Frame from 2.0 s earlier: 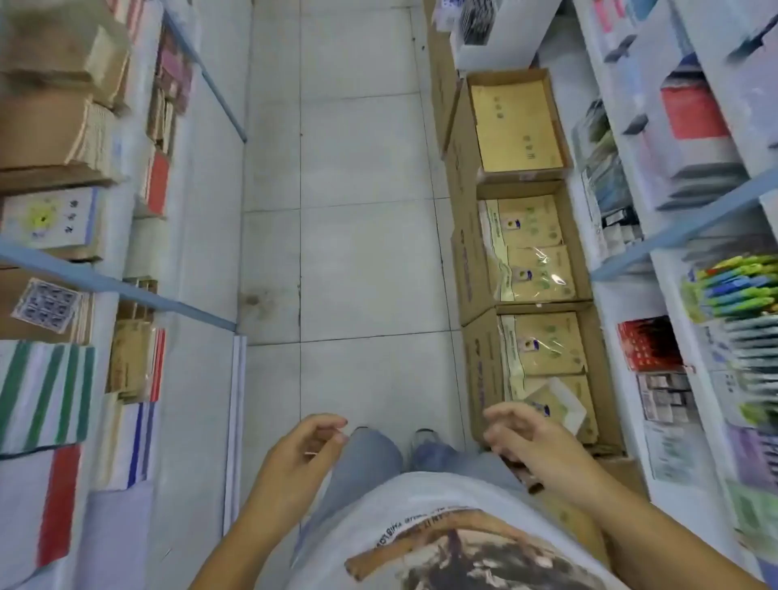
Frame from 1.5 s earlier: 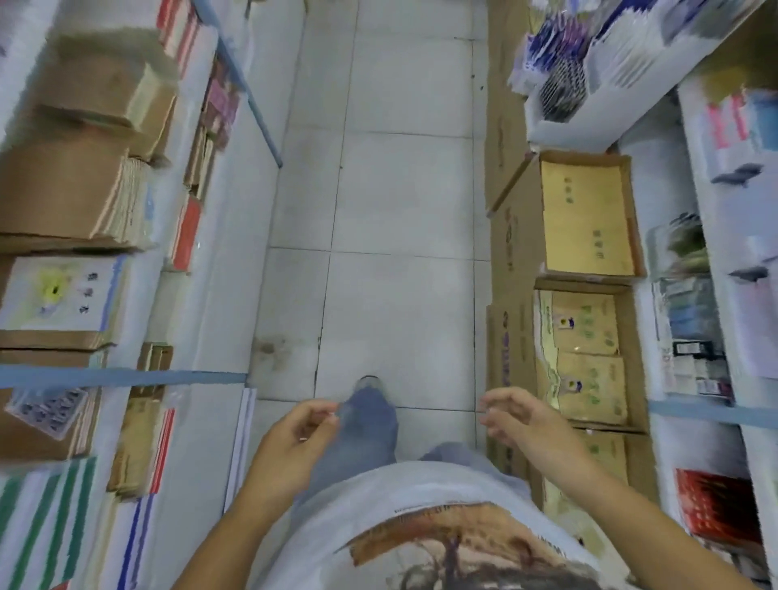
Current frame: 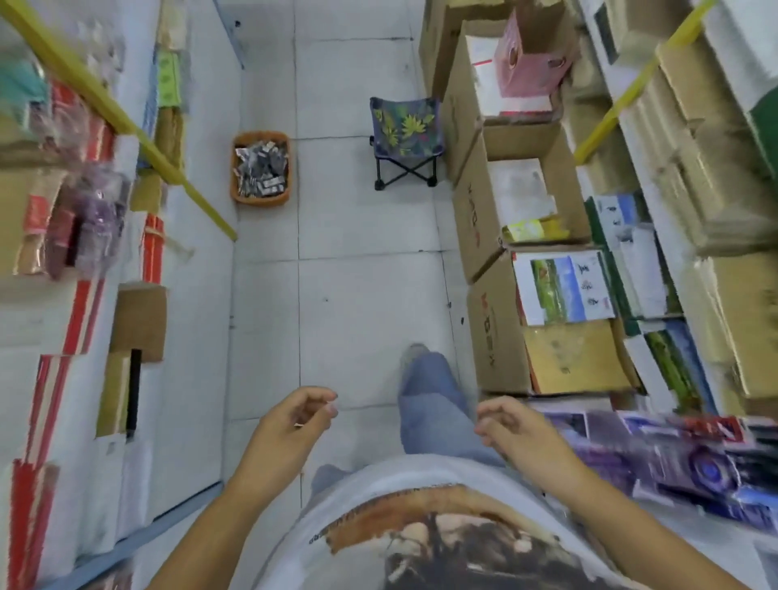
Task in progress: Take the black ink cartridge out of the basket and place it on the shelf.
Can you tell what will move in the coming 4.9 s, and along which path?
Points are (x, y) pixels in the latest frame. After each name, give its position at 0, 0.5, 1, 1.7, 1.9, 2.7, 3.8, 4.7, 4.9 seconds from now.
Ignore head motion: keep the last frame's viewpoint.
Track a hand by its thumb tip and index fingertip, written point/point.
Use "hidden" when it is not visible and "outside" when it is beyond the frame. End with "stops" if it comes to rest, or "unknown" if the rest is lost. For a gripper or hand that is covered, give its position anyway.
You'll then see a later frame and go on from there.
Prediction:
clear case of black refills: hidden hidden hidden hidden hidden hidden (254, 139) (215, 81) (210, 69)
clear case of black refills: hidden hidden hidden hidden hidden hidden hidden (219, 98) (202, 85)
clear case of black refills: hidden hidden hidden hidden hidden hidden (252, 173) (207, 97) (191, 83)
left hand: (329, 408)/(335, 400) (278, 196)/(282, 187) (253, 25)/(257, 17) (201, 19)/(197, 4) (199, 21)/(193, 7) (250, 152)/(249, 154) (256, 173)/(253, 178) (218, 88)/(203, 93) (203, 79)/(189, 81)
right hand: (487, 425)/(477, 419) (399, 153)/(387, 150) (362, 11)/(355, 13) outside outside (254, 128)/(251, 126) (255, 145)/(253, 145) (205, 83)/(196, 77) (197, 69)/(198, 73)

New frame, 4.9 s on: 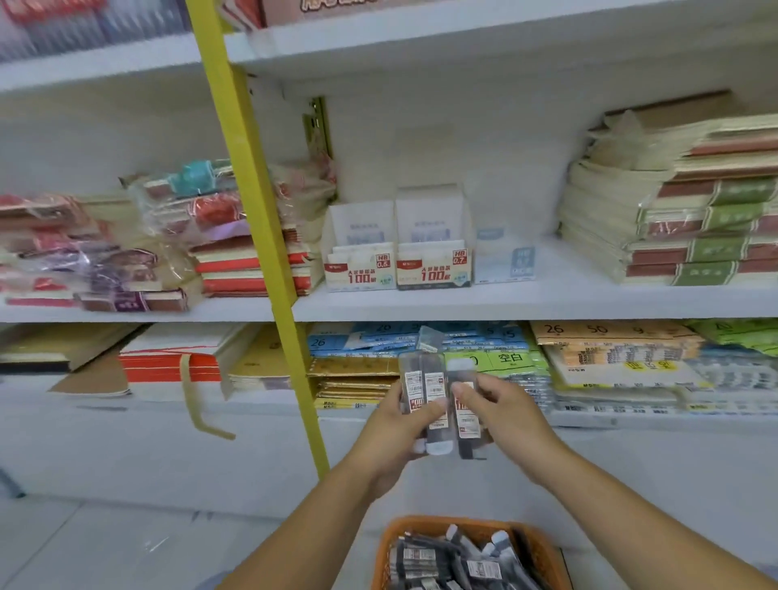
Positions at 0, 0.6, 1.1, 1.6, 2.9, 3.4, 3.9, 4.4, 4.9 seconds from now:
clear case of black refills: (467, 409) (429, 333) (346, 192) (341, 229) (325, 224) hidden hidden hidden hidden
clear case of black refills: (436, 401) (395, 320) (309, 269) (312, 274) (341, 283) (326, 198) (339, 230) (317, 221) (317, 221)
clear case of black refills: hidden hidden hidden hidden (308, 275) (309, 278) (307, 279) (326, 282) (337, 291)
clear case of black refills: (422, 377) (379, 301) (292, 259) (295, 254) (290, 251) (289, 245) (287, 246) (306, 246) (274, 252)
left hand: (446, 400)/(436, 377) (405, 322)/(399, 310) (317, 273)/(306, 266) (322, 279)/(313, 269) (328, 280)/(318, 276) (309, 273)/(311, 269) (306, 277)/(304, 269) (327, 278)/(325, 269) (302, 279)/(304, 275)
right hand: (454, 382)/(443, 384) (436, 300)/(428, 315) (348, 182)/(349, 170) (339, 215)/(341, 207) (355, 283)/(359, 268) (330, 192)/(315, 164) (340, 220)/(333, 201) (322, 270)/(308, 234) (348, 284)/(355, 271)

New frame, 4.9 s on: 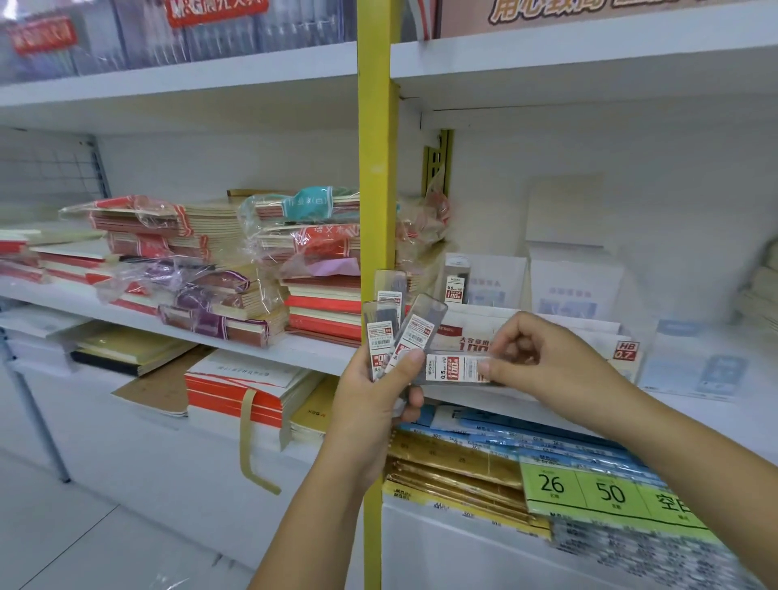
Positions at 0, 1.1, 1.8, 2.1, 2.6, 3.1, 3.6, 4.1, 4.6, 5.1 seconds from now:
clear case of black refills: (456, 369) (455, 283) (452, 284) (452, 284) (452, 284) hidden hidden hidden hidden hidden
clear case of black refills: (413, 337) (408, 330) (469, 338) (457, 358) (469, 244) (454, 281) stops
clear case of black refills: (381, 341) (374, 329) (395, 345) (386, 341) (397, 329) (392, 331) (438, 347) (470, 372) (503, 253) (487, 258)
clear case of black refills: (390, 308) (384, 294) (405, 307) (397, 305) (406, 298) (403, 298) (449, 303) (414, 344) (411, 339) (411, 334)
left hand: (424, 353)/(417, 340) (401, 333)/(406, 321) (427, 355)/(426, 333) (413, 347)/(415, 334) (413, 329)/(425, 326) (407, 333)/(416, 328) (449, 354)/(458, 344) (433, 346)/(435, 345) (414, 340)/(423, 334) (415, 339)/(422, 332)
right hand: (476, 365)/(488, 350) (457, 273)/(452, 254) (499, 334)/(508, 318) (476, 373)/(471, 349) (471, 251)/(486, 198) (456, 265)/(455, 256) (464, 295)/(450, 277) (497, 377)/(490, 359) (499, 247)/(495, 187) (485, 257)/(487, 216)

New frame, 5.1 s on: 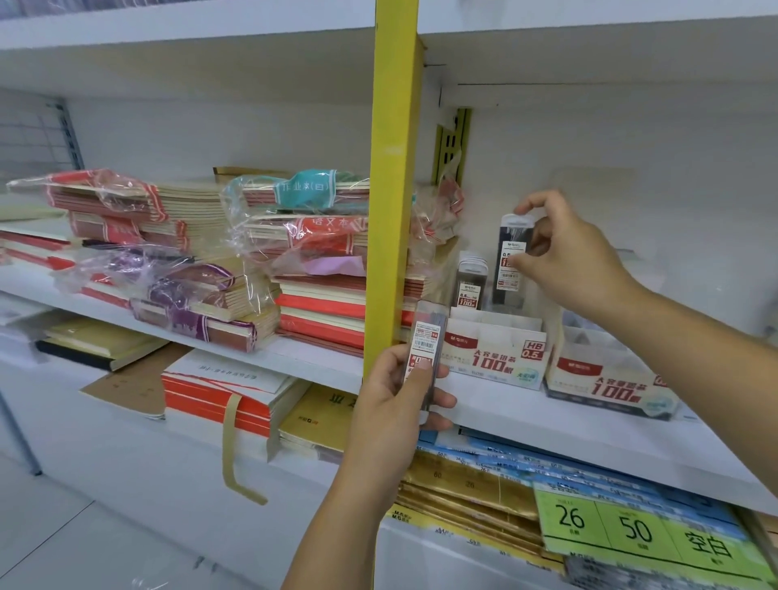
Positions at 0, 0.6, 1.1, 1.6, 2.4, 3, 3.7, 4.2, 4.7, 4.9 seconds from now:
clear case of black refills: (512, 262) (498, 290) (514, 293) (514, 293) hidden hidden hidden hidden hidden hidden
clear case of black refills: (424, 350) (431, 349) (477, 353) (498, 364) (499, 290) stops
left hand: (426, 355)/(435, 347) (431, 353)/(444, 341) (465, 378)/(458, 349) (470, 352)/(464, 310) (492, 368)/(475, 312) (539, 474)/(539, 425) outside outside outside outside
right hand: (507, 260)/(514, 213) (505, 263)/(502, 251) (513, 337)/(514, 318) (501, 361)/(475, 320) (500, 269)/(501, 261) (617, 399)/(594, 388) outside outside outside outside

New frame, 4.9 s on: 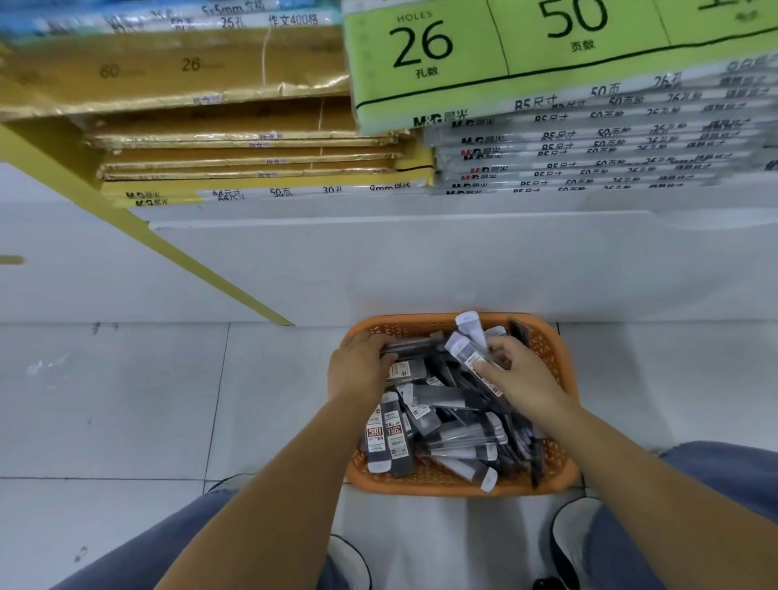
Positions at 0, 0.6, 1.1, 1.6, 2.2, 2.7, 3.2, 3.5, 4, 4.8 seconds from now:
clear case of black refills: (477, 362) (454, 345) hidden hidden hidden hidden hidden hidden hidden hidden
clear case of black refills: (411, 347) (396, 336) hidden hidden hidden hidden hidden hidden hidden hidden
left hand: (391, 347)/(391, 337) (423, 368)/(414, 338) unknown
right hand: (472, 357)/(475, 344) (446, 334)/(444, 307) unknown

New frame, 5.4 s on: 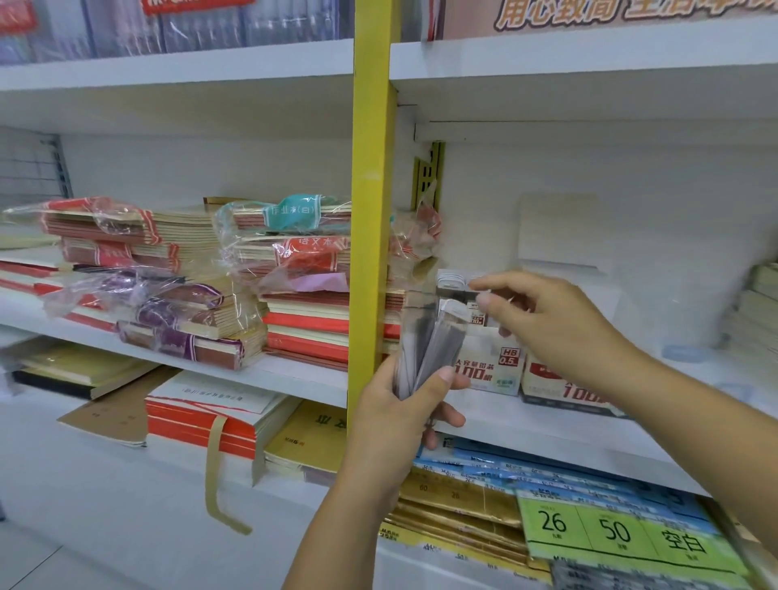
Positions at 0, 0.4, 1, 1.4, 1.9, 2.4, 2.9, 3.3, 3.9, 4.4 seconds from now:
clear case of black refills: (442, 347) (503, 374) (521, 391) (518, 276) (503, 305) (509, 309) (509, 309) (509, 309) (509, 309) hidden
clear case of black refills: hidden hidden hidden (458, 353) (459, 353) (511, 386) (548, 427) (543, 424) (514, 264) (505, 306)
clear case of black refills: (416, 343) (469, 367) (469, 377) (440, 353) (438, 353) (491, 385) (484, 393) (480, 378) (438, 350) (447, 353)
left hand: (448, 366)/(443, 345) (485, 376)/(498, 360) (506, 398)/(497, 373) (450, 366)/(464, 359) (449, 364)/(456, 355) (506, 398)/(519, 395) (505, 405)/(508, 412) (495, 382)/(501, 394) (432, 348)/(454, 373) (450, 361)/(453, 363)
right hand: (477, 296)/(463, 278) (518, 350)/(513, 337) (535, 365)/(533, 338) (519, 261)/(530, 244) (507, 276)/(504, 266) (521, 361)/(508, 363) (572, 411)/(570, 377) (523, 424)/(502, 380) (514, 251)/(506, 220) (510, 273)/(502, 262)

